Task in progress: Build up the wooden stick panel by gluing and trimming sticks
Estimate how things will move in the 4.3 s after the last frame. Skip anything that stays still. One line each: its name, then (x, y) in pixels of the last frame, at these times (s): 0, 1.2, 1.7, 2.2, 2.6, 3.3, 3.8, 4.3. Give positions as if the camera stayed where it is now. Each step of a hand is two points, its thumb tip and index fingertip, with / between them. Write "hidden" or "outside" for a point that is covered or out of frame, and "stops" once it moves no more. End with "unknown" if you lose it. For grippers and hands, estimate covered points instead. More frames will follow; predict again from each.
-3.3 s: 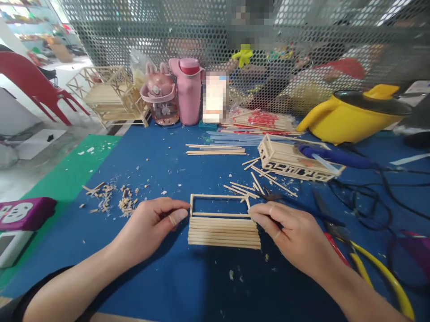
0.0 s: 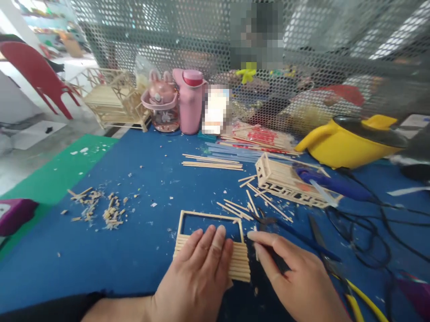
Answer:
blue hot glue gun: (333, 184) (330, 185) (371, 157) (384, 265) (347, 271) (302, 254) (299, 247) (338, 242)
thin wooden stick: (214, 240) (214, 240) (214, 240) (223, 243) (226, 234) (168, 261) (187, 311) (189, 313)
left hand: (232, 272)/(232, 240) (225, 272)/(231, 244) (227, 273)/(231, 244) (221, 245)/(220, 237) (218, 231)/(217, 242) (153, 262)/(165, 258) (161, 310)/(182, 294) (158, 309)/(182, 296)
right hand: (261, 243)/(248, 238) (328, 179)/(324, 173) (376, 163)/(351, 176) (383, 284)/(374, 309) (360, 288)/outside (316, 268)/(311, 274) (310, 259)/(318, 277) (347, 249)/(335, 267)

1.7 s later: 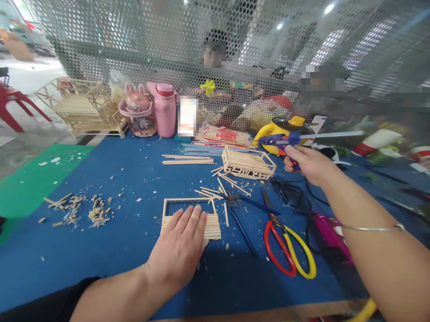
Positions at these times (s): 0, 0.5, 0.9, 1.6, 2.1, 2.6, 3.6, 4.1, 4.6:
blue hot glue gun: (282, 140) (277, 191) (265, 202) (250, 206) (250, 203) (263, 187) (198, 199) (200, 199) (288, 149)
thin wooden stick: (191, 216) (201, 215) (202, 208) (157, 234) (176, 266) (178, 267) (186, 268) (187, 269) (180, 257)
left hand: (204, 233)/(207, 214) (198, 213)/(198, 211) (195, 204)/(196, 214) (145, 228)/(155, 226) (155, 257)/(171, 250) (153, 255)/(171, 252) (157, 253)/(160, 261) (156, 254)/(160, 262) (158, 244)/(173, 241)
right hand: (286, 144)/(279, 156) (280, 203)/(284, 224) (273, 211)/(283, 235) (255, 210)/(256, 218) (253, 207)/(260, 219) (261, 188)/(263, 205) (198, 204)/(194, 206) (200, 204)/(194, 203) (277, 160)/(276, 152)

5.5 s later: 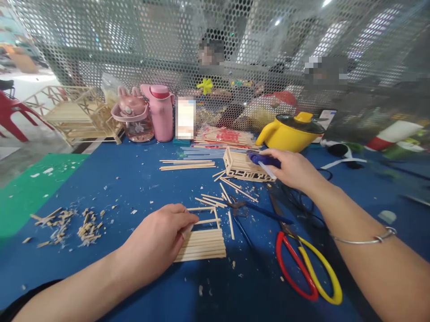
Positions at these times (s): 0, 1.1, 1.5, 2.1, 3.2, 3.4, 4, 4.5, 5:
thin wooden stick: (202, 222) (200, 229) (186, 230) stops
left hand: (174, 231)/(201, 226) (188, 228)/(201, 233) (163, 214)/(172, 197) (164, 267)/(157, 227) (182, 266)/(181, 228) (176, 261)/(186, 233) (175, 261)/(187, 241) (215, 253)/(212, 222) (217, 259)/(214, 225)
right hand: (262, 164)/(257, 155) (247, 238)/(241, 220) (239, 242)/(229, 221) (179, 257)/(170, 225) (184, 252)/(173, 231) (188, 253)/(177, 224) (209, 249)/(196, 229) (222, 260)/(220, 206) (221, 250)/(222, 214)

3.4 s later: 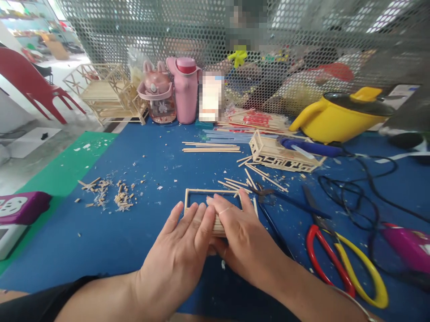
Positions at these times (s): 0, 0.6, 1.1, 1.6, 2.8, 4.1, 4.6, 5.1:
left hand: (206, 236)/(215, 213) (205, 236)/(215, 220) (243, 235)/(241, 206) (246, 241)/(244, 209) (191, 229)/(186, 210) (222, 243)/(216, 204) (235, 233)/(232, 207) (224, 233)/(230, 210)
right hand: (215, 231)/(206, 203) (237, 231)/(225, 211) (249, 243)/(250, 192) (250, 234)/(252, 200) (239, 244)/(248, 208) (265, 249)/(281, 209) (268, 253)/(280, 210) (269, 244)/(255, 217)

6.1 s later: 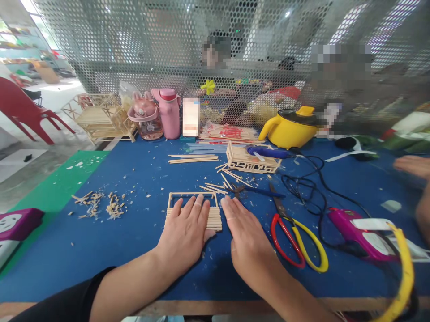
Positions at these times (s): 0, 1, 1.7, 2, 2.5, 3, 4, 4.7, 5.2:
thin wooden stick: (193, 161) (193, 161) (193, 161) (196, 162) (202, 198) (195, 203) stops
left hand: (212, 225)/(209, 202) (185, 229)/(180, 202) (179, 165)/(177, 159) (180, 163)/(178, 156) (169, 193)/(176, 193) (158, 204)/(166, 201) (164, 209)/(170, 207) stops
right hand: (239, 230)/(221, 200) (234, 242)/(211, 202) (229, 188)/(220, 184) (230, 190)/(221, 187) (230, 197)/(222, 195) (224, 201)/(218, 201) (224, 203)/(219, 205) stops

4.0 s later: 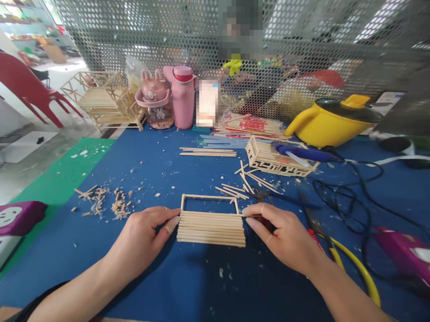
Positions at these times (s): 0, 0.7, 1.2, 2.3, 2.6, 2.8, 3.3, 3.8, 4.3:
thin wooden stick: (214, 213) (215, 216) (213, 215) (217, 217) (219, 218) (220, 220) (222, 220) (218, 231) (215, 235)
left hand: (178, 218)/(184, 213) (178, 215)/(185, 212) (178, 217)/(187, 212) (188, 239)/(187, 208) (186, 236)/(187, 210) (187, 236)/(188, 211) (187, 236)/(187, 211) (240, 225)/(245, 231) (235, 227)/(240, 238)
right hand: (249, 216)/(243, 217) (246, 216)/(240, 218) (246, 216)/(240, 219) (246, 217)/(240, 220) (247, 218)/(240, 220) (248, 219)/(241, 220) (248, 217)/(243, 221) (259, 228)/(247, 223) (255, 231)/(242, 227)

